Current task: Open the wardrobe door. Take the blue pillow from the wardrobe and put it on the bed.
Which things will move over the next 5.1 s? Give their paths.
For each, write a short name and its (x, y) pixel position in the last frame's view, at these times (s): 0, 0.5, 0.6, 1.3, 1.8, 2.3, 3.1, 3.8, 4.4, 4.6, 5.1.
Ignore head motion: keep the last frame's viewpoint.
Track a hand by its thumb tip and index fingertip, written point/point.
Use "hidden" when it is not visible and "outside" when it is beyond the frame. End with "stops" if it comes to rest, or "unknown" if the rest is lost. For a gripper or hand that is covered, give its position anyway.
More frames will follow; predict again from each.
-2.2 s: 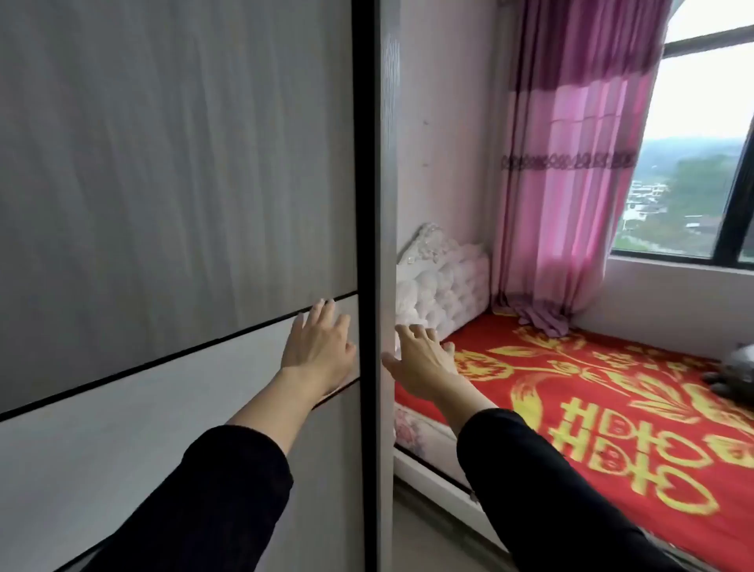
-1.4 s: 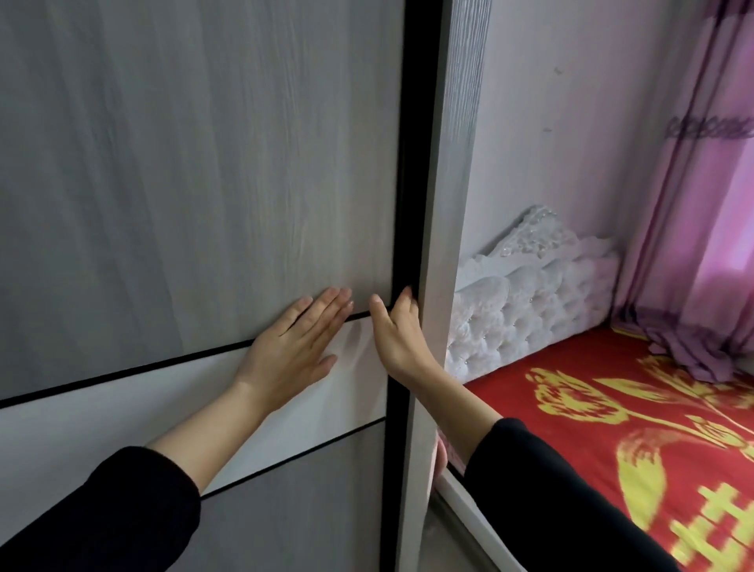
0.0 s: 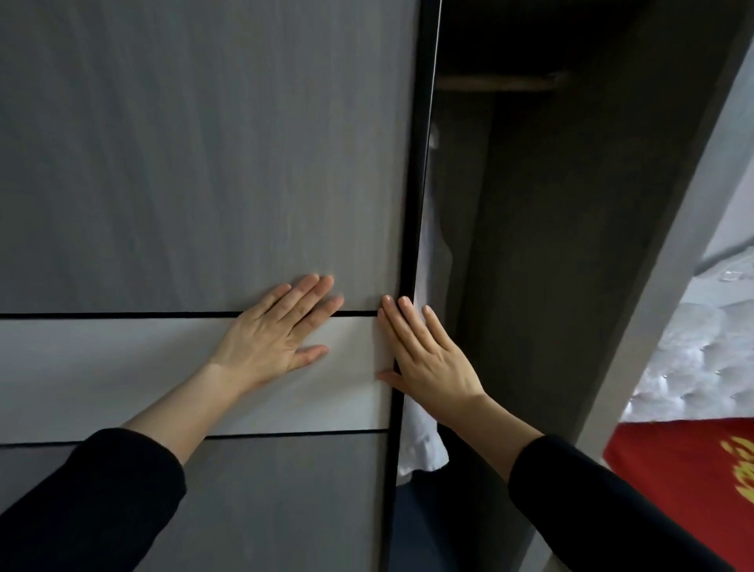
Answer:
grey sliding wardrobe door: (206, 271) (60, 276) (31, 275) outside outside outside hidden hidden hidden hidden hidden
blue pillow: (418, 531) (418, 531) (418, 531) (418, 531) (418, 531) (418, 531) (418, 531) (334, 528) outside outside outside
left hand: (329, 341)/(339, 289) (192, 344)/(191, 289) (166, 346)/(162, 291) outside outside (130, 529)/(152, 482) (305, 540)/(293, 515) (306, 515)/(305, 513) (278, 538)/(272, 551) (282, 554)/(273, 567) outside
right hand: (384, 369)/(387, 306) (257, 373)/(255, 306) (233, 375)/(229, 307) (89, 392)/(56, 316) (27, 382)/outside (189, 526)/(200, 477) (354, 553)/(371, 527) (368, 524)/(369, 525) (360, 560)/(359, 570) outside outside

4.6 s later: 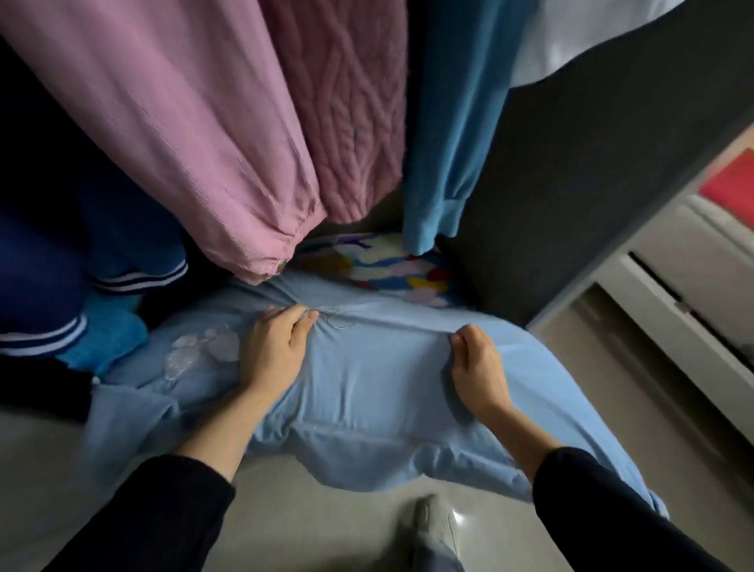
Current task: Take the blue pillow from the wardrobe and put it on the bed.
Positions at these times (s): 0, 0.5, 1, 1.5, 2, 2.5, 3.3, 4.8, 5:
blue pillow: (371, 389) (696, 568) outside outside outside outside outside outside outside
left hand: (309, 310)/(302, 329) (701, 368)/(659, 419) outside outside outside outside outside outside outside
right hand: (456, 339)/(457, 353) outside outside outside outside outside outside outside outside

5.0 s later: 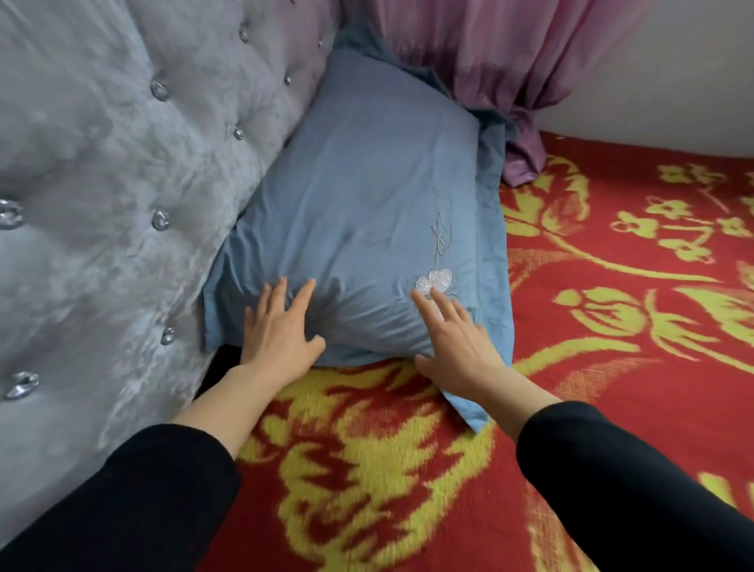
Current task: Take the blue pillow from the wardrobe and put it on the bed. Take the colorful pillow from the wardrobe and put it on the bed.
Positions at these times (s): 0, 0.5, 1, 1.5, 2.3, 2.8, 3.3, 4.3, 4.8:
blue pillow: (371, 212) (397, 212) stops
left hand: (319, 334)/(308, 273) outside/(285, 494) unknown
right hand: (417, 355)/(414, 287) outside/(377, 486) unknown

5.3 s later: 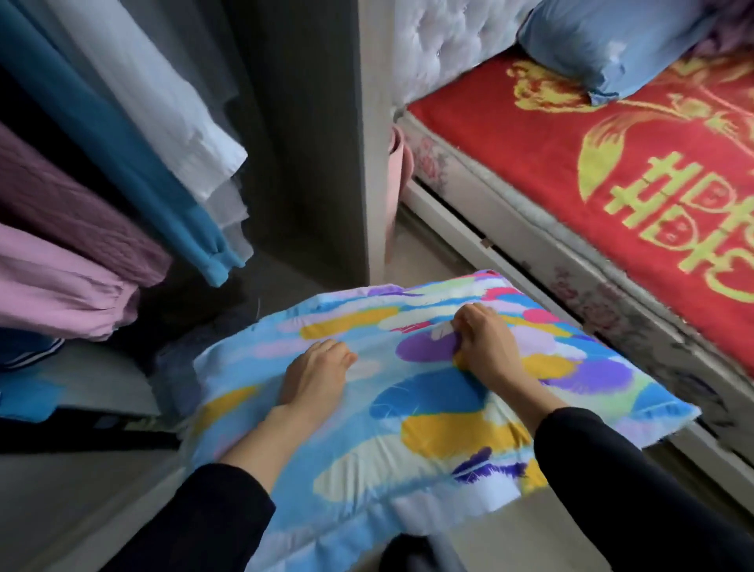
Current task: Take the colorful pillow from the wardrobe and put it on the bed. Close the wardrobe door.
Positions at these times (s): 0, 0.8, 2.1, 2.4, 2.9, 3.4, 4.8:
colorful feather-print pillow: (395, 407) (616, 111) (516, 76) (507, 80) (505, 83) (520, 48) (520, 48)
left hand: (350, 352)/(345, 363) (580, 89)/(564, 104) (476, 90)/(465, 74) (462, 76)/(455, 75) (454, 84)/(446, 84) (496, 80)/(489, 77) outside
right hand: (465, 333)/(464, 335) (688, 34)/(683, 32) (556, 105)/(573, 122) (550, 111)/(549, 124) (548, 114)/(548, 127) (524, 91)/(535, 89) outside

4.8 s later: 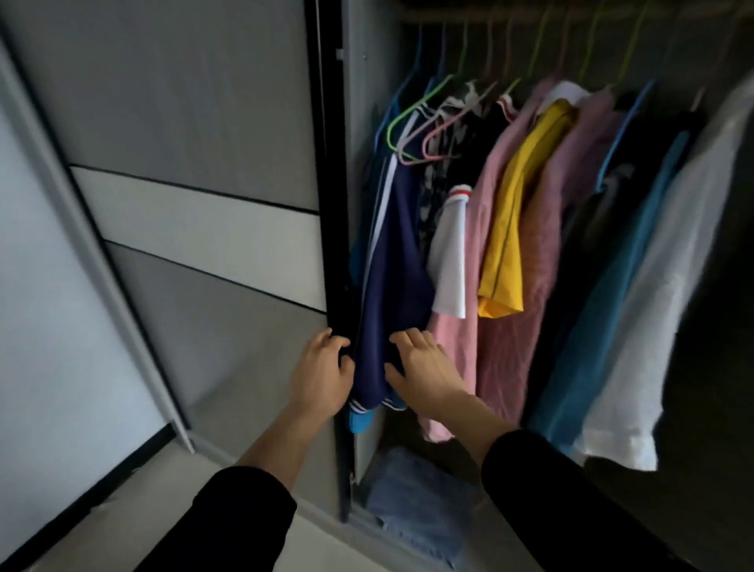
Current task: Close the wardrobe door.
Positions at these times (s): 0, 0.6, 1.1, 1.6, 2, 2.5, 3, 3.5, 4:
grey sliding wardrobe door: (206, 224) (199, 180) (204, 189) (258, 183) (341, 190) (497, 218) (635, 218) (725, 208) outside
left hand: (343, 355)/(344, 340) (315, 288)/(325, 272) (316, 290)/(330, 273) (365, 310)/(392, 285) (442, 338)/(473, 306) (565, 387)/(586, 302) (653, 416)/(698, 315) (729, 442)/outside outside
right hand: (389, 363)/(393, 336) (318, 220)/(341, 210) (325, 221)/(346, 218) (400, 242)/(382, 210) (490, 257)/(475, 224) (665, 304)/(650, 252) outside outside outside

